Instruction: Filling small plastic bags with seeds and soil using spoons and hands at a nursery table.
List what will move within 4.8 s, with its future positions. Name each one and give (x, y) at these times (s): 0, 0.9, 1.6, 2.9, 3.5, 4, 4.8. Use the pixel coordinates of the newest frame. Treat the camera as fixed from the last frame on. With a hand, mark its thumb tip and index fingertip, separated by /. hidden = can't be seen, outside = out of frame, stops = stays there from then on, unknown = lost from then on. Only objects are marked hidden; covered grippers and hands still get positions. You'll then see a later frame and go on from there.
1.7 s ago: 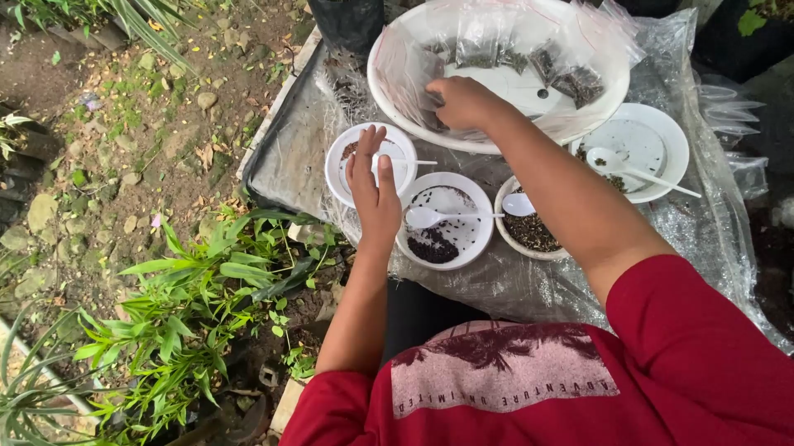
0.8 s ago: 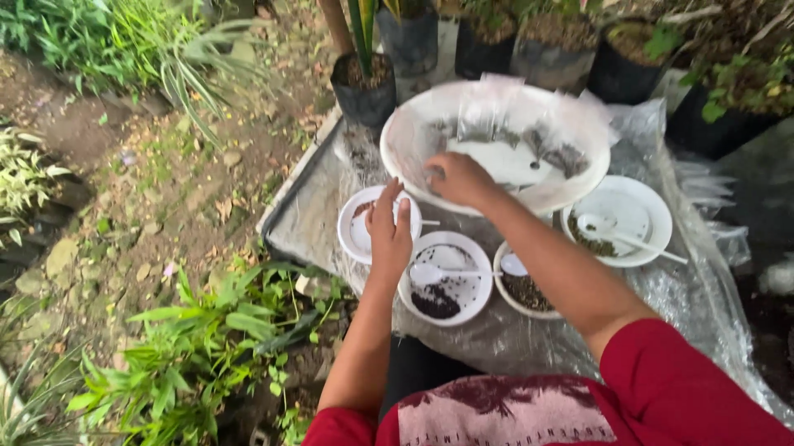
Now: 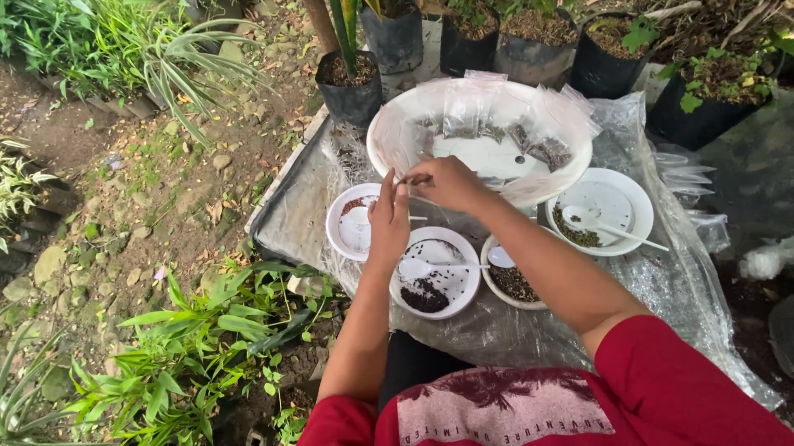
white plastic spoon: (427, 268) (427, 268) (427, 268) (424, 268) (448, 308) (446, 289) hidden
small clear zip bag: (414, 181) (476, 179) (422, 189) (374, 234) (360, 244) (356, 245) (374, 246)
left hand: (400, 186)/(392, 169) (461, 217)/(444, 188) (445, 199)/(395, 162) (388, 235)/(354, 207) (374, 252)/(339, 223) (371, 254)/(335, 225) (388, 250)/(357, 220)
right hand: (412, 192)/(406, 182) (493, 174)/(495, 171) (433, 192)/(435, 194) (450, 268)/(441, 259) (465, 316)/(468, 308) (461, 293)/(457, 295) (466, 241)/(458, 235)

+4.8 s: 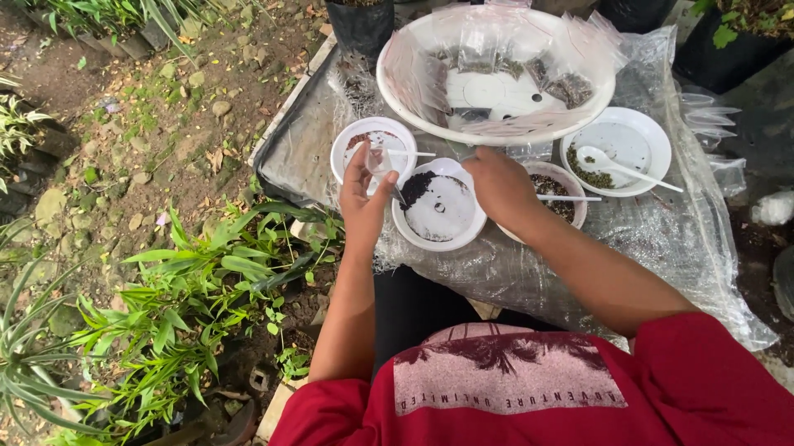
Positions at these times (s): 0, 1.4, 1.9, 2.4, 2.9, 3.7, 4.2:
white plastic spoon: hidden (436, 114) (436, 99) (479, 172) stops
small clear zip bag: (382, 171) (407, 146) (406, 140) (422, 106) (484, 59) (488, 63) (481, 111)
left hand: (397, 175)/(365, 144) (431, 144)/(394, 112) (431, 142)/(392, 109) (438, 104)/(402, 76) (479, 75)/(478, 67) (481, 48)/(481, 46) (463, 56)/(468, 54)
right hand: (475, 178)/(467, 172) (488, 113)/(471, 128) (484, 103)/(471, 113) (438, 156)/(442, 116) (487, 47)/(478, 39) (495, 46)/(500, 54) (502, 88)/(490, 94)

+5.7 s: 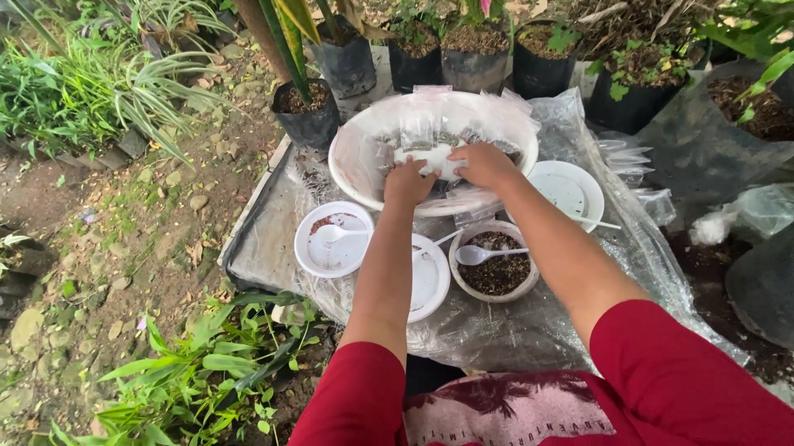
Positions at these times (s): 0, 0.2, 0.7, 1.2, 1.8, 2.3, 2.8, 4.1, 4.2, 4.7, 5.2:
small clear zip bag: hidden hidden hidden hidden hidden hidden hidden (456, 177) (443, 173) (398, 198) (375, 224)
left hand: (438, 171)/(425, 162) (439, 172)/(424, 163) (439, 175)/(424, 164) (439, 176)/(424, 165) (439, 177)/(425, 164) (431, 174)/(425, 163) (429, 169)/(426, 163) (445, 192)/(444, 175) (440, 189)/(429, 164) (425, 205)/(378, 179) (401, 230)/(360, 199)
right hand: (455, 170)/(448, 159) (456, 170)/(449, 159) (453, 172)/(449, 161) (454, 168)/(446, 158) (454, 169)/(448, 159) (453, 168)/(448, 158) (452, 150)/(450, 149) (468, 168)/(462, 174) (457, 154)/(454, 158) (401, 194)/(401, 191) (380, 219)/(373, 212)

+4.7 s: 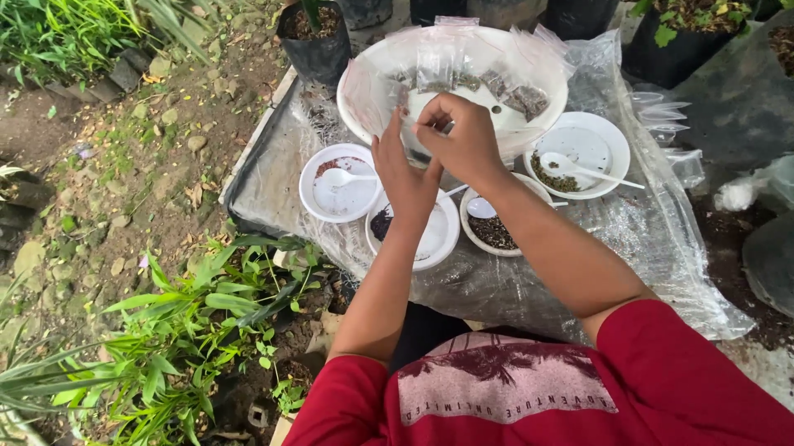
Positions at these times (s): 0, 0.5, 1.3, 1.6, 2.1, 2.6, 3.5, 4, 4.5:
white plastic spoon: (449, 192) (449, 192) (415, 213) (407, 221) (403, 220) (400, 184) (395, 219) (410, 190) (387, 196)
small clear zip bag: (416, 133) (390, 157) (350, 228) (353, 231) (362, 230) (378, 205) (357, 209) (372, 208) (383, 207)
left hand: (442, 143)/(396, 109) (416, 167)/(375, 129) (356, 227)/(344, 197) (356, 229)/(350, 202) (373, 233)/(356, 199) (402, 211)/(367, 181) (369, 211)/(341, 184) (396, 215)/(360, 181) (406, 207)/(371, 175)
right hand: (419, 127)/(419, 124) (396, 151)/(389, 144) (435, 205)/(427, 204) (432, 219)/(431, 223) (422, 218)/(418, 213) (432, 184)/(421, 178) (416, 209)/(409, 209) (447, 182)/(435, 181) (429, 179)/(421, 176)

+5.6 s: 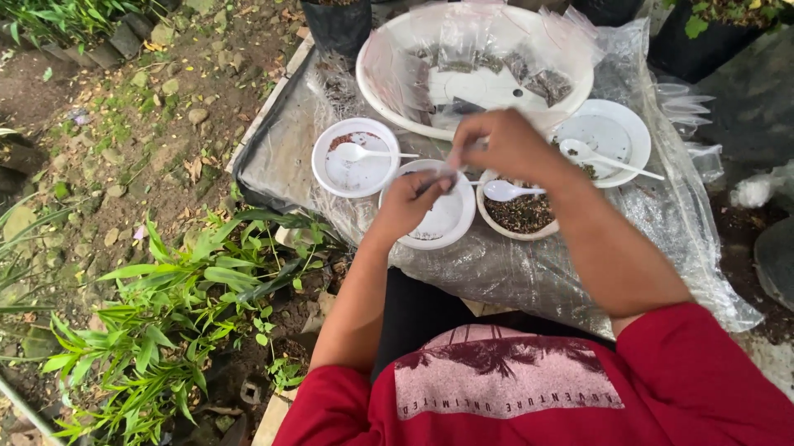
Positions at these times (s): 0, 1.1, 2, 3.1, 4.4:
white plastic spoon: (469, 183) (469, 183) hidden (414, 184) (421, 182)
small clear zip bag: hidden (516, 120) (460, 169) (359, 186) (382, 193)
left hand: (451, 183)/(453, 190) (488, 170)/(490, 158) (495, 178)/(446, 132) (373, 186)/(354, 167) (400, 196)/(375, 169)
right hand: (452, 159)/(456, 161) (521, 144)/(523, 142) (463, 158)/(463, 153) (444, 185)/(437, 181) (452, 186)/(444, 181)

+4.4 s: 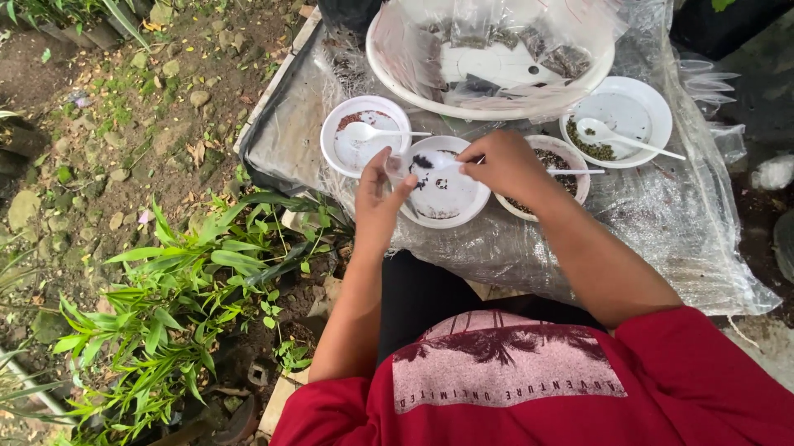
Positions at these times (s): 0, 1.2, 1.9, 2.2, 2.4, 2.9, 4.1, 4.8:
small clear zip bag: (397, 173) (436, 180) (517, 81) hidden hidden hidden hidden hidden
small clear zip bag: hidden hidden hidden (547, 105) (552, 91) (460, 166) (415, 171) (424, 166)
left hand: (416, 176)/(389, 149) (422, 143)/(459, 146) (485, 216)/(478, 193) (474, 215)/(470, 202) (487, 207)/(475, 190) (494, 180)/(446, 131) (452, 192)/(403, 146) (457, 178)/(416, 145)
right hand: (468, 168)/(459, 163) (446, 172)/(436, 133) (530, 82)/(530, 68) (547, 122)/(550, 103) (559, 95)/(559, 100) (464, 150)/(469, 153) (431, 161)/(428, 149) (442, 163)/(430, 163)

